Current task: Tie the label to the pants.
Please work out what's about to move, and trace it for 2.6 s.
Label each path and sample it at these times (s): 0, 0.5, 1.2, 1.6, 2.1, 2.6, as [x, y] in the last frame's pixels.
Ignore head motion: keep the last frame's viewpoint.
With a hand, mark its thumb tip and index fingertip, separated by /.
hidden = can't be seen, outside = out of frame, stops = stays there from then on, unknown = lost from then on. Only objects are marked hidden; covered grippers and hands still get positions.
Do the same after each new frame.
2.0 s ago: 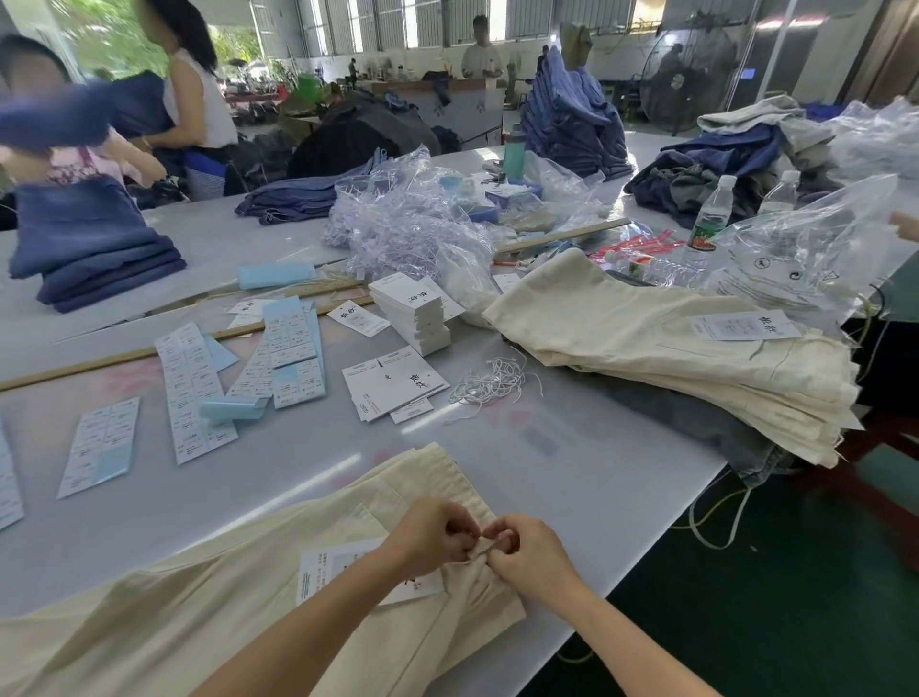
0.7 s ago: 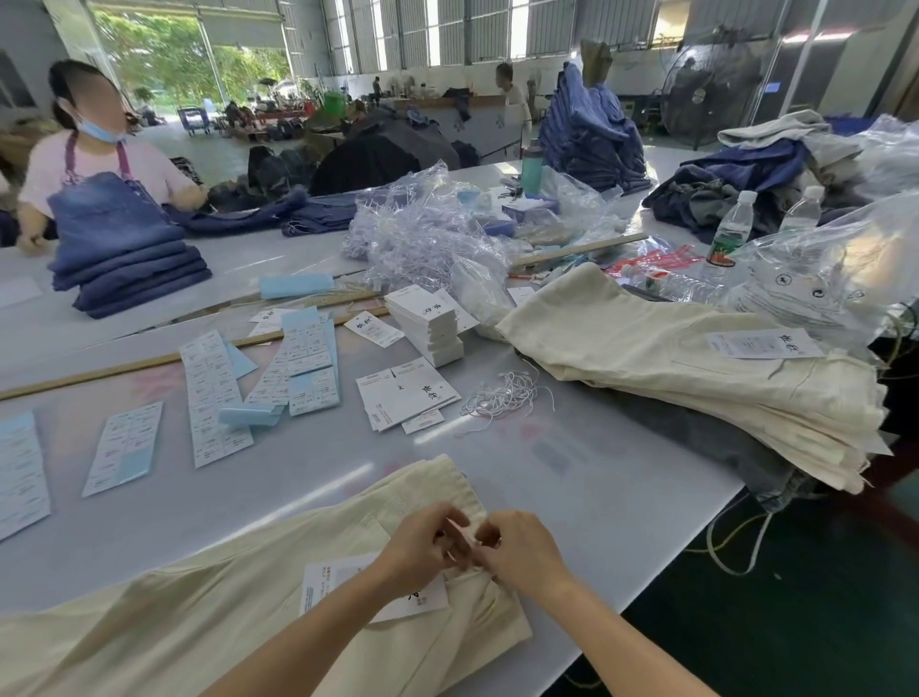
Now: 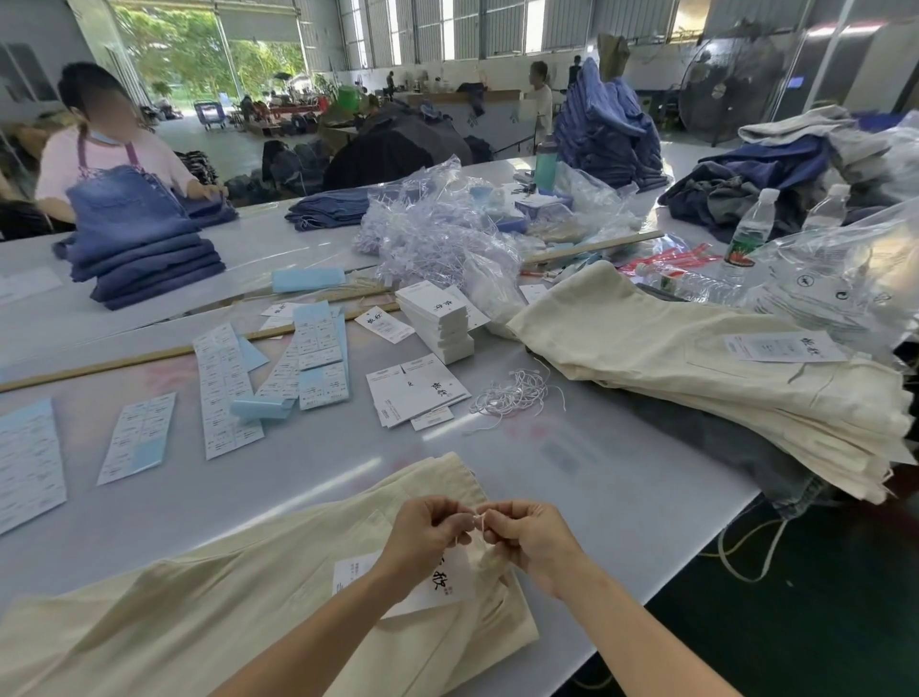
cream pants: [280, 611] [280, 611] [280, 611] [280, 611] [280, 611] outside
left hand: [470, 520]/[476, 525] [474, 516]/[477, 525] [476, 521]/[469, 521] [479, 526]/[472, 530] [452, 527]/[441, 533] [140, 605]/[104, 601]
right hand: [480, 520]/[474, 517] [478, 519]/[474, 517] [476, 521]/[474, 519] [474, 527]/[476, 526] [465, 524]/[467, 530] [462, 488]/[467, 481]

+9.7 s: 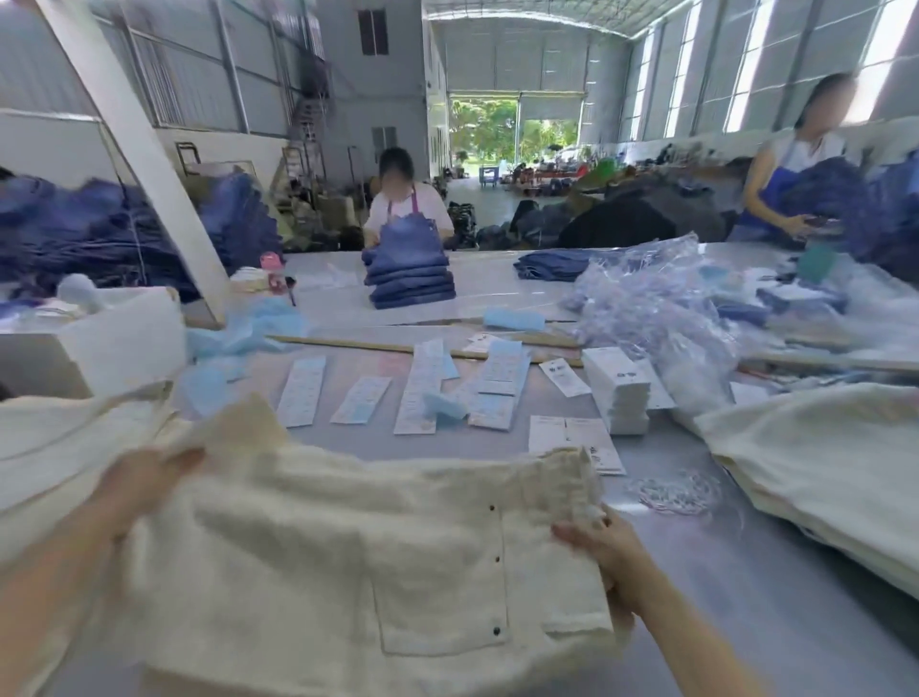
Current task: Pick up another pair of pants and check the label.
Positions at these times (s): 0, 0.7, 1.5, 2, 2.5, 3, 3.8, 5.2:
cream pants: hidden [359, 609] [354, 608] [358, 606] [344, 606] [346, 599] [347, 581] [345, 572]

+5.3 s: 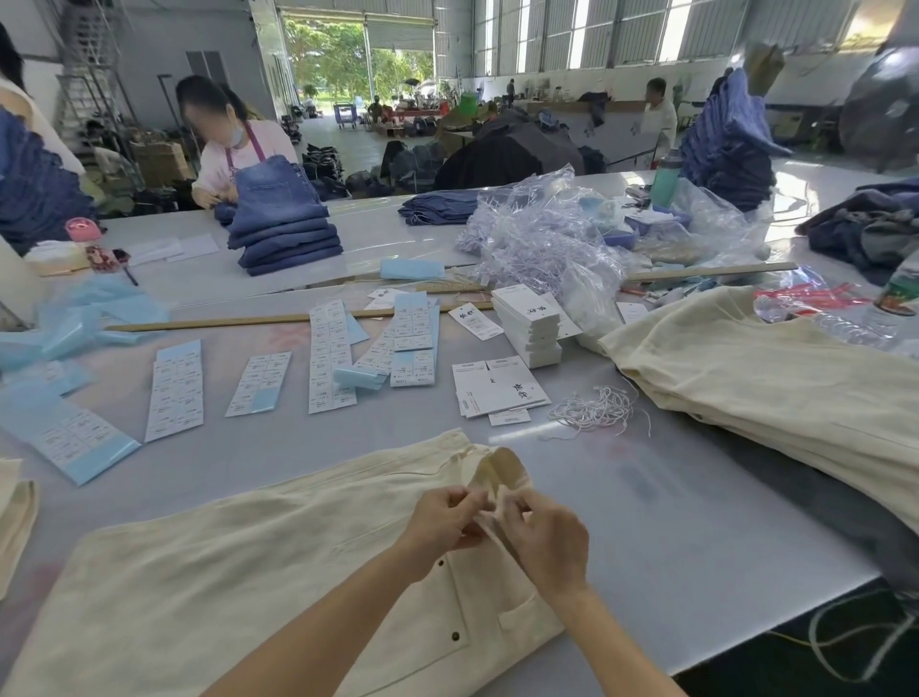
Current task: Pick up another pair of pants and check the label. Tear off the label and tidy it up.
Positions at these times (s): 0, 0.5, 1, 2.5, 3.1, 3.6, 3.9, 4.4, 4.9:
cream pants: [294, 575] [295, 578] [294, 575] [333, 565] [404, 523] [458, 491] stops
left hand: [486, 493]/[491, 511] [507, 509]/[507, 493] [507, 504]/[501, 471] [214, 507]/[217, 510] [308, 379]/[310, 375] [319, 375]/[316, 384] [314, 380]/[318, 380] [312, 375]/[312, 374] [315, 370]/[307, 371]
right hand: [506, 499]/[510, 509] [529, 506]/[513, 507] [535, 507]/[522, 522] [377, 457]/[383, 454] [328, 391]/[326, 397] [322, 386]/[323, 379] [318, 382]/[315, 375] [312, 382]/[311, 377] [320, 374]/[321, 374]

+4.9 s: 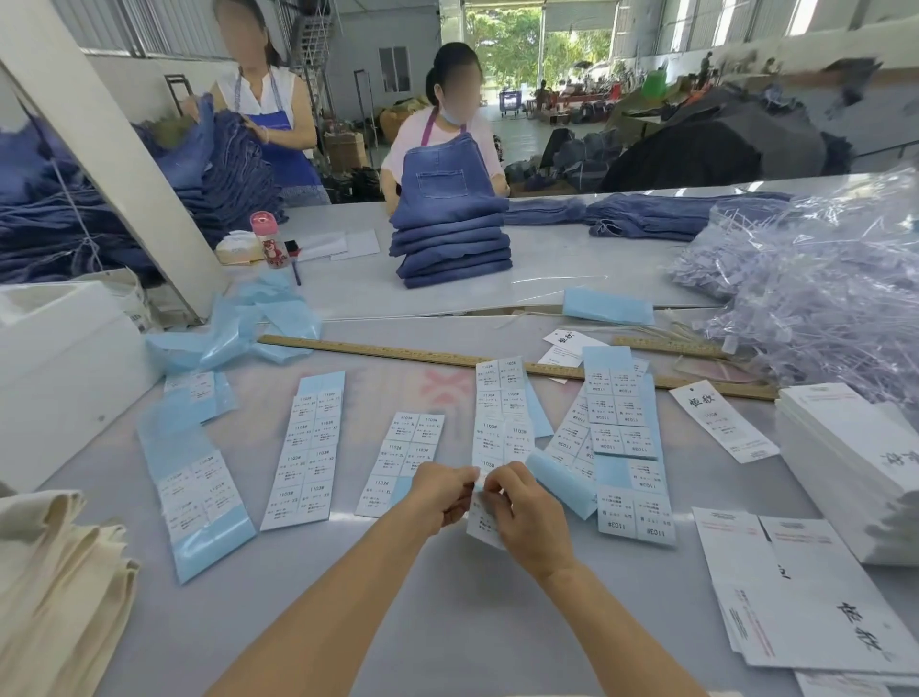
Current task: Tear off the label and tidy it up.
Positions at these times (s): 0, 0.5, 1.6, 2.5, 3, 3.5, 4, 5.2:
long blue-backed sticker sheet: [501, 443] [499, 443] [496, 464] stops
small white sticker: [485, 510] [484, 511] [813, 561] [801, 611] [797, 619] [803, 623] [809, 622] hidden
white hang tag: [833, 592] [833, 592] [833, 592] [833, 592] [833, 592] [833, 592] [833, 592] [833, 561]
left hand: [481, 476]/[473, 483] [476, 476]/[471, 485] [686, 576]/[696, 565] [795, 657]/[771, 579] [799, 651]/[799, 602] [805, 652]/[811, 622] [827, 663]/[775, 613] [850, 619]/[831, 606]
right hand: [489, 490]/[491, 491] [480, 491]/[477, 489] [848, 566]/[869, 576] [829, 598]/[844, 616] [836, 605]/[836, 614] [799, 615]/[828, 594] [815, 587]/[856, 596] [849, 568]/[834, 585]

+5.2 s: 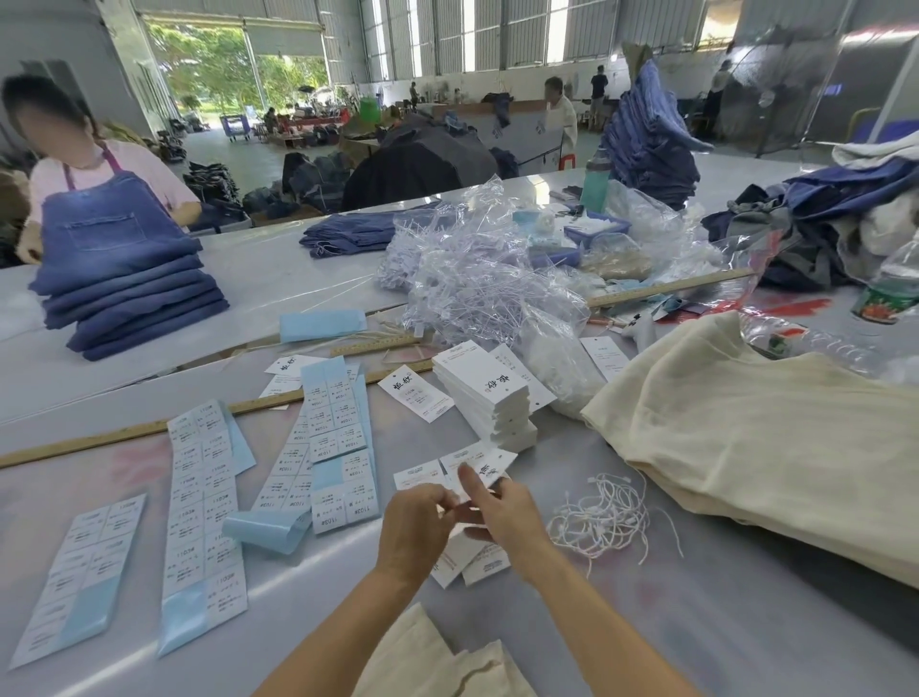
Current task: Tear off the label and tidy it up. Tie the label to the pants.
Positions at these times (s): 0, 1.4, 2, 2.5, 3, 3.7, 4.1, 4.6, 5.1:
small white sticker: hidden [389, 658] outside outside outside outside outside outside outside
white hang tag: [457, 473] [389, 654] [384, 692] outside outside outside outside outside outside
white tag string: hidden hidden [435, 615] [475, 615] outside outside outside outside outside
left hand: [468, 508]/[459, 505] [405, 580]/[402, 578] [384, 602]/[386, 616] outside outside outside outside outside outside
right hand: [457, 474]/[458, 489] [516, 621]/[513, 639] [439, 629]/[435, 632] [492, 596]/[468, 616] outside outside outside outside outside

